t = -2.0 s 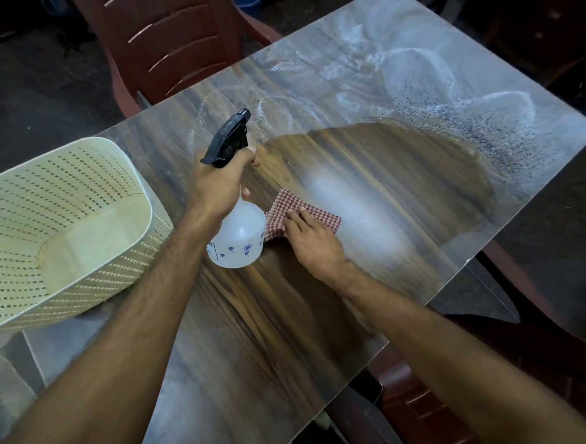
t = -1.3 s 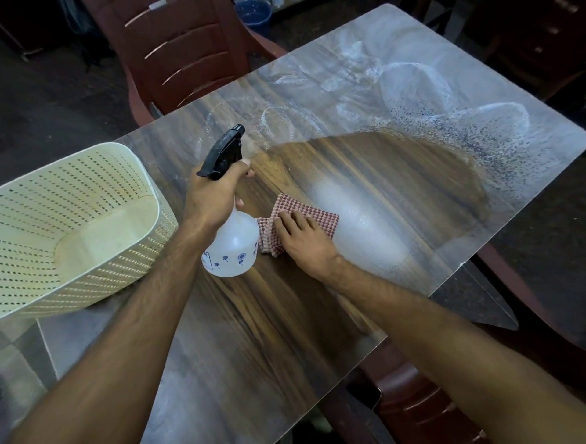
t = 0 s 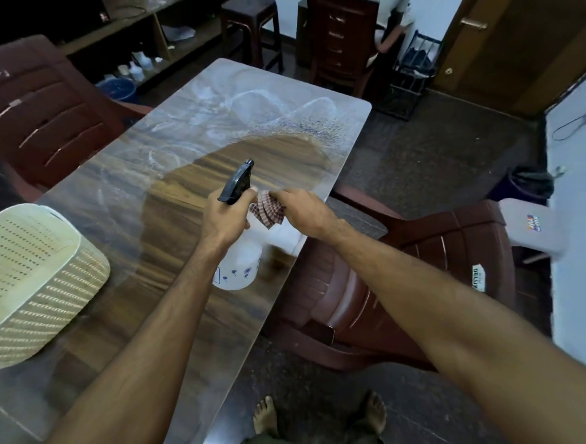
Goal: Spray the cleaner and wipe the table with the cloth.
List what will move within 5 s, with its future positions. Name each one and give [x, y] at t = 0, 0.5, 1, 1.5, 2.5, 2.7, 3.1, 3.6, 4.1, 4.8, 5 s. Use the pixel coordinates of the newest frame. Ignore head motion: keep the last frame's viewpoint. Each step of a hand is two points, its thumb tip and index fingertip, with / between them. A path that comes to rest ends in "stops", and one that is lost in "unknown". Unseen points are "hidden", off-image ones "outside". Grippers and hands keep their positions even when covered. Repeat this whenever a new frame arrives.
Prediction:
white spray bottle with black trigger: [238, 244] [374, 236] [410, 208] [412, 181] [416, 150] [398, 148] [381, 151] [365, 125] [363, 117] [350, 113] [348, 118]
red and white checkered cloth: [267, 209] [383, 191] [421, 173] [414, 152] [394, 124] [376, 119] [346, 98] [323, 78] [321, 90] [310, 108] [319, 121]
left hand: [254, 188]/[252, 202] [401, 172]/[381, 189] [425, 152]/[413, 167] [415, 131]/[411, 144] [403, 111]/[399, 125] [381, 113]/[381, 125] [359, 121]/[360, 133] [340, 103]/[344, 114] [338, 100]/[338, 104] [324, 96]/[320, 99] [322, 101]/[319, 104]
right hand: [288, 205]/[272, 191] [409, 186]/[382, 172] [447, 167]/[422, 155] [435, 144]/[413, 139] [406, 112]/[387, 113] [388, 108]/[368, 110] [355, 86]/[339, 91] [328, 67]/[317, 74] [328, 82]/[315, 86] [317, 114]/[299, 113] [329, 129]/[310, 130]

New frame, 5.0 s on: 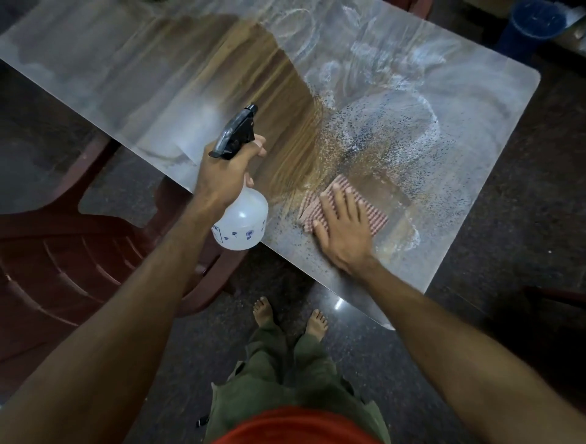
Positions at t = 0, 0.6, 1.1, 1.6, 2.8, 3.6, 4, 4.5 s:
white spray bottle with black trigger: [239, 199] [190, 172] [192, 157] [254, 153] [328, 170] [319, 147] [318, 143] [317, 167]
red and white checkered cloth: [341, 209] [276, 194] [271, 184] [356, 191] [436, 189] [367, 199] [359, 233] [377, 254]
left hand: [256, 140]/[262, 141] [203, 116]/[211, 118] [209, 100]/[216, 102] [282, 101]/[289, 106] [360, 118]/[360, 120] [342, 96]/[347, 98] [345, 91]/[346, 95] [347, 114]/[346, 117]
right hand: [316, 220]/[327, 194] [253, 211]/[261, 184] [244, 200]/[255, 174] [329, 197]/[347, 178] [410, 193]/[424, 170] [343, 213]/[348, 186] [339, 255]/[338, 225] [358, 275]/[355, 243]

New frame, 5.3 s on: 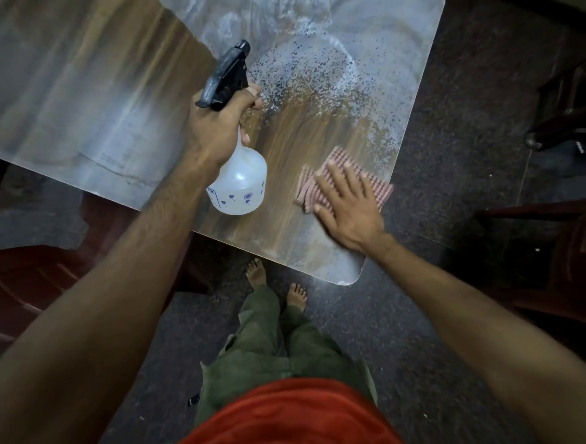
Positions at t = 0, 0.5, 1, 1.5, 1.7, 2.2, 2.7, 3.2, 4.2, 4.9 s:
white spray bottle with black trigger: [236, 156] [228, 139] [219, 106] [198, 71] [192, 70] [184, 61] [175, 54] [201, 78] [229, 65] [203, 39]
red and white checkered cloth: [342, 183] [355, 126] [364, 92] [316, 100] [343, 53] [305, 88] [249, 106] [325, 68] [322, 77] [304, 40]
left hand: [252, 88]/[255, 90] [241, 71]/[246, 72] [229, 44]/[235, 47] [205, 8]/[212, 12] [199, 7]/[207, 12] outside/[198, 4] outside/[192, 1] [240, 29]/[228, 40] [252, 10]/[248, 23] outside
right hand: [316, 204]/[321, 174] [330, 140]/[339, 114] [335, 99]/[348, 76] [294, 120]/[298, 97] [316, 55]/[332, 37] [281, 105]/[288, 82] [223, 127]/[224, 105] [299, 75]/[316, 58] [297, 85]/[310, 66] [277, 49]/[286, 29]

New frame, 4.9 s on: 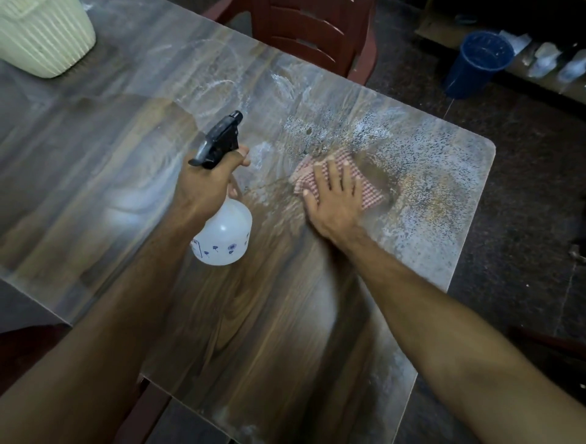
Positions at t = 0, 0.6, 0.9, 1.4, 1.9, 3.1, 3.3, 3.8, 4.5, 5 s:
white spray bottle with black trigger: [223, 210] [185, 205] [171, 196] [165, 194] [184, 206] [330, 211] [333, 218] [337, 239] [329, 333] [313, 351]
red and white checkered cloth: [336, 181] [280, 171] [277, 218] [252, 226] [257, 231] [385, 258] [419, 215] [381, 303] [327, 365] [328, 366]
left hand: [240, 147]/[243, 148] [190, 143]/[198, 141] [174, 134]/[186, 133] [174, 134]/[185, 134] [198, 144]/[208, 143] [355, 150]/[351, 151] [361, 156]/[355, 159] [370, 179]/[366, 185] [398, 297]/[377, 295] [377, 318]/[364, 317]
right hand: [306, 190]/[319, 165] [250, 184]/[260, 157] [257, 243]/[261, 215] [227, 250]/[231, 220] [225, 258]/[227, 226] [369, 286]/[360, 251] [398, 234]/[393, 205] [360, 333]/[356, 292] [302, 392]/[306, 347] [300, 393]/[306, 348]

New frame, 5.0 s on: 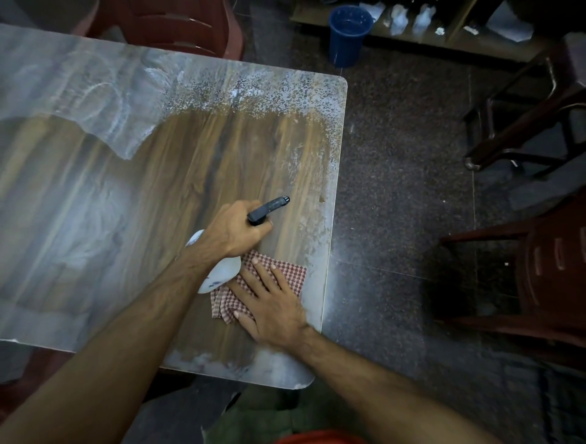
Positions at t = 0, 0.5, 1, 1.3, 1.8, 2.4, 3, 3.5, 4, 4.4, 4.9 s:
white spray bottle with black trigger: [224, 263] [212, 252] [210, 225] [223, 197] [226, 176] [228, 146] [233, 137] [227, 137] [221, 138] [214, 132] [205, 141]
red and white checkered cloth: [257, 286] [258, 285] [298, 211] [301, 192] [304, 158] [310, 130] [319, 110] [286, 132] [295, 84] [303, 84] [269, 120]
left hand: [267, 219]/[259, 225] [246, 199]/[244, 202] [237, 171]/[234, 178] [246, 140]/[249, 146] [241, 123]/[246, 122] [234, 96]/[240, 99] [237, 89]/[242, 91] [230, 90]/[235, 95] [222, 91]/[226, 93] [218, 83]/[222, 88] [204, 92]/[209, 93]
right hand: [238, 314]/[234, 278] [241, 316]/[237, 280] [282, 231]/[278, 205] [283, 214]/[281, 187] [290, 177]/[285, 155] [297, 149]/[291, 129] [304, 125]/[301, 108] [277, 153]/[267, 134] [274, 94]/[278, 78] [286, 94]/[287, 79] [261, 141]/[251, 125]

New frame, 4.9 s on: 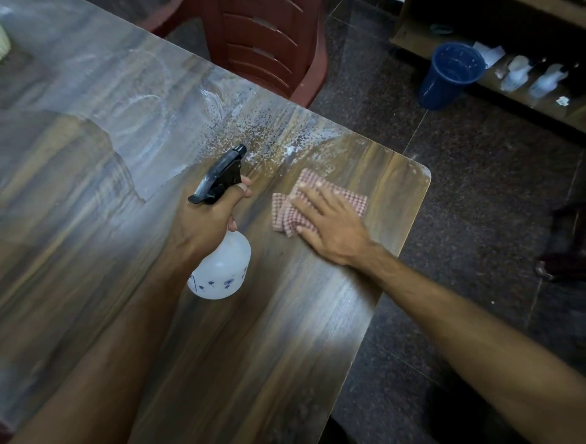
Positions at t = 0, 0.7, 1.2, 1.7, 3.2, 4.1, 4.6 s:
white spray bottle with black trigger: [221, 244] [194, 248] [188, 260] [175, 296] [166, 255] [151, 235] [157, 213]
red and white checkered cloth: [318, 202] [312, 200] [294, 189] [334, 228] [323, 143] [269, 115] [266, 147]
left hand: [240, 180]/[247, 180] [207, 184]/[213, 182] [205, 195]/[213, 194] [198, 221]/[207, 220] [158, 183]/[161, 188] [133, 159]/[137, 164] [138, 136]/[144, 140]
right hand: [299, 228]/[295, 199] [291, 224]/[290, 194] [271, 212]/[274, 183] [310, 249]/[316, 215] [305, 161]/[304, 135] [249, 132]/[251, 106] [260, 174]/[245, 151]

